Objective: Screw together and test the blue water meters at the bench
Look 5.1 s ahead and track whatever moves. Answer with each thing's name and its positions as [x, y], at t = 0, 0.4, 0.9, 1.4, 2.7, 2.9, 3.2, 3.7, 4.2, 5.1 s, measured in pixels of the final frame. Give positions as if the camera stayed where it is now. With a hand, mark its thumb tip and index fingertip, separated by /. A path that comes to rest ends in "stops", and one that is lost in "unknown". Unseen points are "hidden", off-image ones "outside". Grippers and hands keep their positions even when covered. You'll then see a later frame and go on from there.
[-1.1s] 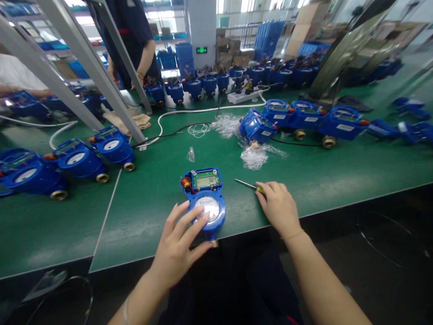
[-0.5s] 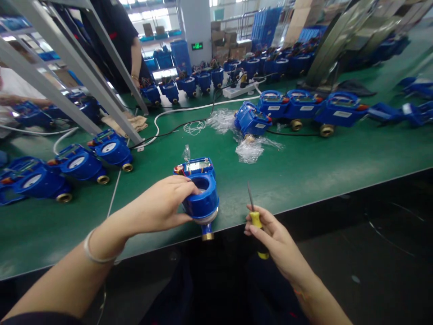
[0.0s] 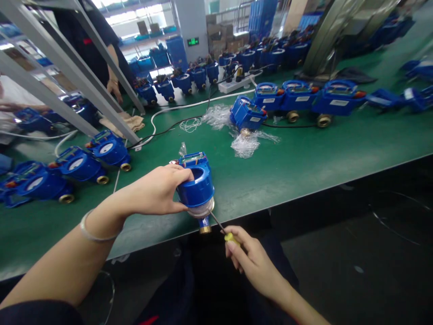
blue water meter: [196, 187] [198, 185] [197, 186] [196, 187] [196, 187] [197, 187] [198, 187] [199, 183] stops
yellow and black screwdriver: [231, 240] [226, 243] [230, 238] [235, 238] [234, 209] [234, 206] [255, 213] [236, 200] [273, 184] [234, 200]
left hand: [191, 204]/[188, 190] [194, 201]/[190, 187] [195, 200]/[188, 190] [194, 199]/[188, 189] [197, 198]/[191, 189] [197, 197]/[193, 188] [198, 198]/[193, 190] [199, 195]/[195, 188] [197, 189]/[196, 184] [192, 177]/[196, 173]
right hand: [228, 240]/[221, 233] [222, 244]/[214, 237] [228, 234]/[219, 234] [232, 235]/[223, 232] [230, 211]/[228, 208] [230, 207]/[226, 203] [249, 215]/[241, 207] [233, 202]/[230, 199] [265, 186]/[257, 184] [235, 201]/[230, 197]

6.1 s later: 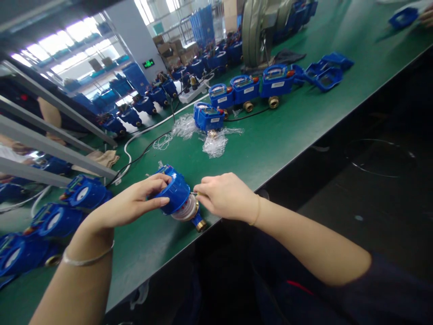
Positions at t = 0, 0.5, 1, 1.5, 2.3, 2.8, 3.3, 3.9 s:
yellow and black screwdriver: [196, 193] [248, 165] [252, 179] [252, 179] [252, 179] [252, 179] [252, 179] hidden
clear plastic film piece: hidden hidden hidden hidden [203, 143] [205, 153] stops
left hand: [171, 199]/[171, 198] [172, 203]/[173, 200] [181, 215]/[182, 205] [196, 215]/[155, 207] [197, 212]/[160, 204] [189, 216]/[156, 202] [193, 213]/[157, 201] [192, 214]/[157, 200]
right hand: [198, 197]/[203, 198] [240, 166]/[237, 168] [206, 186]/[201, 178] [181, 202]/[181, 201] [214, 141]/[216, 142] [197, 162]/[198, 161] [165, 197]/[166, 192] [164, 194]/[165, 195]

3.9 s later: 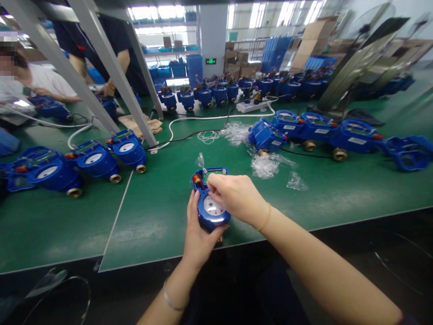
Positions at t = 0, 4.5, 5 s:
blue water meter: [267, 136] [266, 114] [223, 201]
right hand: [212, 191]/[213, 193] [277, 107]/[272, 111] [241, 192]/[231, 187]

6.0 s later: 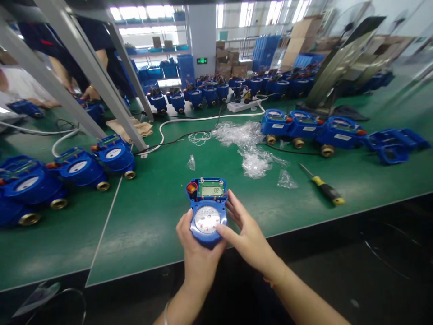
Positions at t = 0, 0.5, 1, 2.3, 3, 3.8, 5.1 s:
left hand: [223, 233]/[189, 212] [206, 206]/[181, 179] [204, 211]/[183, 181] [203, 209]/[184, 181] [213, 222]/[184, 191] [215, 223]/[184, 191] [207, 205]/[188, 188]
right hand: [217, 224]/[229, 189] [215, 220]/[226, 189] [215, 221]/[225, 188] [214, 223]/[226, 187] [205, 202]/[208, 200] [223, 200]/[221, 203] [229, 209]/[231, 194]

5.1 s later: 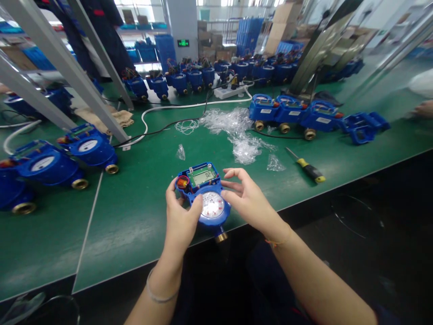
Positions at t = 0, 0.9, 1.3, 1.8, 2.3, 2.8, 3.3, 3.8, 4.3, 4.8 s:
blue water meter: [207, 197] [209, 193] [210, 191] [208, 187] [211, 188] stops
yellow and black screwdriver: [304, 165] [314, 166] [300, 207] [248, 240] [266, 238] [256, 241] [255, 237] [242, 240] [250, 248] [285, 192]
left hand: [201, 194]/[180, 178] [201, 222]/[217, 204] [212, 220]/[217, 201] [202, 202]/[199, 185] [205, 202]/[205, 187] [205, 203]/[204, 187] [206, 203]/[206, 186] [210, 203]/[207, 185] [209, 204]/[207, 186] [223, 188]/[208, 184]
right hand: [224, 195]/[225, 180] [306, 168]/[307, 163] [296, 211]/[289, 201] [245, 243]/[236, 241] [259, 235]/[249, 240] [251, 239]/[242, 246] [249, 237]/[240, 247] [240, 242]/[233, 253] [247, 245]/[242, 256] [278, 190]/[272, 192]

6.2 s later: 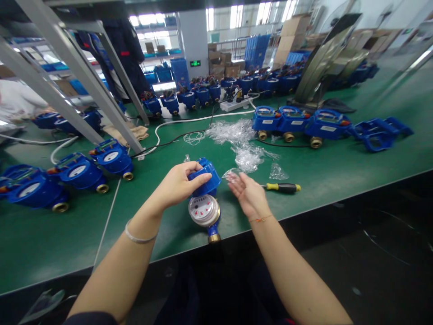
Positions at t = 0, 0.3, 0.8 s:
blue water meter: [204, 191] [206, 193] [211, 198]
clear plastic film piece: [231, 175] [247, 164] [248, 161]
left hand: [213, 175]/[204, 180] [216, 189]/[211, 187] [214, 221]/[223, 208]
right hand: [244, 168]/[241, 171] [235, 172]/[240, 162] [223, 188]/[228, 169]

